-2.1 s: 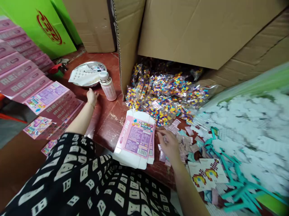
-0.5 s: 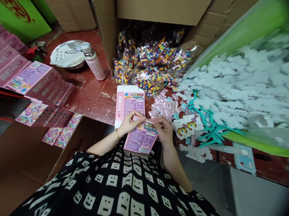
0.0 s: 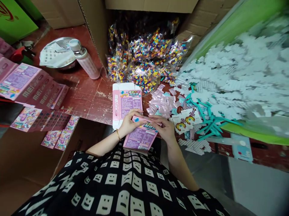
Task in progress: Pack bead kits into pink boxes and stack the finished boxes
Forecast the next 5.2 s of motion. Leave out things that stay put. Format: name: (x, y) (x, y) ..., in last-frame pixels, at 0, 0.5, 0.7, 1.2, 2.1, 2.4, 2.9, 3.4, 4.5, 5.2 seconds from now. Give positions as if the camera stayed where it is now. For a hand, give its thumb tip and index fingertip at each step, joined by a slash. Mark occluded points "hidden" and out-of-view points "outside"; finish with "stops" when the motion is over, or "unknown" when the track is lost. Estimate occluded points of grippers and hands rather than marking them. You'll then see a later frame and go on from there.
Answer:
pink kit box: (141, 136) (164, 164) (147, 152) (124, 111) (124, 113) (126, 114) (123, 110) (121, 106) stops
clear bag of colorful beads: hidden hidden hidden hidden hidden (139, 76) (139, 76) (140, 97) (147, 112) (147, 114)
left hand: (146, 121)/(141, 117) (141, 136)/(133, 121) (136, 138)/(136, 139) (122, 106)/(116, 101) (122, 105)/(115, 102) (124, 107)/(117, 103) (122, 104)/(113, 96) (143, 99)/(141, 101) (151, 110)/(148, 109) (152, 117)/(147, 108)
right hand: (150, 123)/(152, 120) (179, 151)/(174, 160) (148, 137)/(148, 141) (146, 70)/(143, 70) (139, 83)/(141, 77) (143, 79)/(143, 78) (138, 83)/(140, 77) (165, 83)/(162, 84) unknown

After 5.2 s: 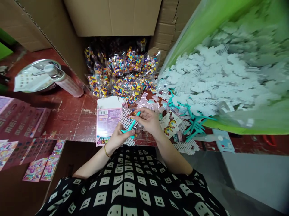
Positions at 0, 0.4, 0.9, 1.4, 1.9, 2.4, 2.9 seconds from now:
clear bag of colorful beads: (132, 127) (130, 127) (124, 118) hidden hidden hidden hidden
white plastic pegboard: (128, 126) (124, 124) (115, 115) (120, 119) (124, 123) (111, 109) hidden
teal plastic tool: (132, 124) (128, 120) (118, 112) (124, 124) (131, 138) (122, 124) hidden
white pattern card: (172, 123) (172, 123) (172, 119) (172, 117) (133, 118) (108, 112) (103, 104)
left hand: (136, 131)/(132, 121) (129, 123)/(127, 119) (120, 118)/(118, 113) unknown
right hand: (131, 116)/(134, 112) (126, 114)/(129, 108) (162, 111)/(166, 107) (178, 114)/(181, 117) (141, 120)/(144, 126) (118, 112)/(120, 101) (109, 106)/(112, 98)

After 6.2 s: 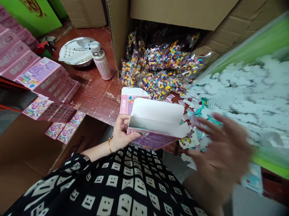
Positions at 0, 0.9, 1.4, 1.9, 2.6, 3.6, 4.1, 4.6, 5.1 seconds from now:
pink kit box: (154, 129) (145, 144) (155, 126) (23, 68) (15, 69) stops
pink kit box: (131, 102) (131, 102) (131, 102) (131, 102) (131, 116) (145, 141) (150, 143) (147, 145) (147, 145)
left hand: (141, 135)/(133, 119) (144, 121)/(145, 123) (138, 133)/(135, 119) (19, 79)/(31, 86) (106, 105)/(104, 94) (147, 116)/(140, 101) (153, 124)/(146, 116) (154, 126)/(154, 120) (156, 135)/(152, 128)
right hand: (174, 143)/(203, 120) (158, 128)/(155, 125) (175, 121)/(177, 115) (138, 117)/(139, 112) (132, 106)/(135, 97) (158, 124)/(161, 112) (164, 126)/(168, 123) (161, 131)/(156, 127) (161, 133)/(159, 132)

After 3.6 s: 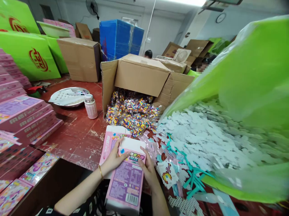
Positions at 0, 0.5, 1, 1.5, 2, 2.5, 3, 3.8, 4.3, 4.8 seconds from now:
pink kit box: (127, 177) (132, 179) (130, 182) (131, 184) (151, 171) (150, 196) (122, 173) (127, 169) (116, 150) (118, 146)
left hand: (129, 151)/(123, 137) (134, 160)/(128, 152) (135, 161)/(135, 156) (138, 171)/(134, 164) (131, 165)/(122, 150) (141, 201)/(135, 185) (125, 166)/(119, 157) (131, 160)/(125, 153) (116, 141)/(110, 128) (140, 154)/(137, 152)
right hand: (139, 159)/(140, 147) (144, 162)/(147, 158) (142, 166)/(137, 163) (142, 170)/(141, 169) (185, 195)/(172, 191) (154, 161)/(151, 165) (152, 142)/(156, 142) (140, 145)/(138, 146) (163, 125)/(164, 128) (165, 129)/(167, 130)

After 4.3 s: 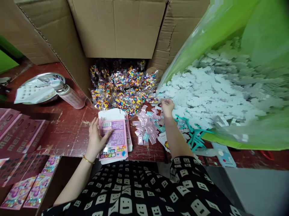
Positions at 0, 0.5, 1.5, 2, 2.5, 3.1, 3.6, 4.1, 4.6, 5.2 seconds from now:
clear bag of colorful beads: hidden (136, 139) (136, 137) (140, 135) (137, 135) (138, 136) hidden hidden hidden hidden
white plastic pegboard: hidden hidden (142, 139) (142, 141) (140, 142) (141, 142) (145, 152) (138, 150) (140, 149) (133, 152)
white pattern card: (170, 142) (170, 142) (170, 142) (170, 142) (170, 142) (172, 141) (148, 138) (139, 135) (140, 134) (134, 134)
teal plastic tool: hidden hidden hidden hidden hidden hidden hidden hidden (194, 111) (135, 133)
left hand: (111, 130)/(99, 118) (138, 140)/(135, 136) (145, 148)/(141, 141) (145, 148)/(141, 146) (140, 145)/(136, 139) (141, 144)/(138, 140) (143, 142)/(139, 130) (139, 140)/(133, 132) (140, 138)/(135, 132) (133, 136)/(132, 131)
right hand: (161, 96)/(163, 99) (164, 101)/(167, 102) (140, 135)/(144, 129) (144, 134)/(146, 125) (163, 139)/(173, 131) (176, 135)/(180, 139) (158, 136)/(159, 138) (189, 121)/(186, 117) (207, 106)/(205, 103) (136, 149)/(130, 144)

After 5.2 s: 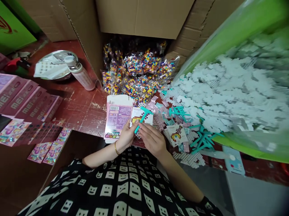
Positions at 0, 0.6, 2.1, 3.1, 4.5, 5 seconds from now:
pink kit box: (118, 119) (118, 119) (124, 143) (128, 153) (124, 122) (50, 110)
white plastic pegboard: (138, 137) (130, 138) hidden hidden hidden hidden
white pattern card: (141, 119) (119, 119) hidden hidden hidden hidden
teal plastic tool: (142, 119) (140, 116) (127, 127) hidden hidden hidden
left hand: (140, 121)/(139, 118) (133, 128)/(132, 110) (120, 136)/(118, 133) (126, 137)/(121, 132) (116, 139)/(120, 133) unknown
right hand: (141, 134)/(136, 128) (139, 116)/(138, 103) (129, 129)/(128, 128) (140, 139)/(145, 133) (144, 120)/(148, 106) unknown

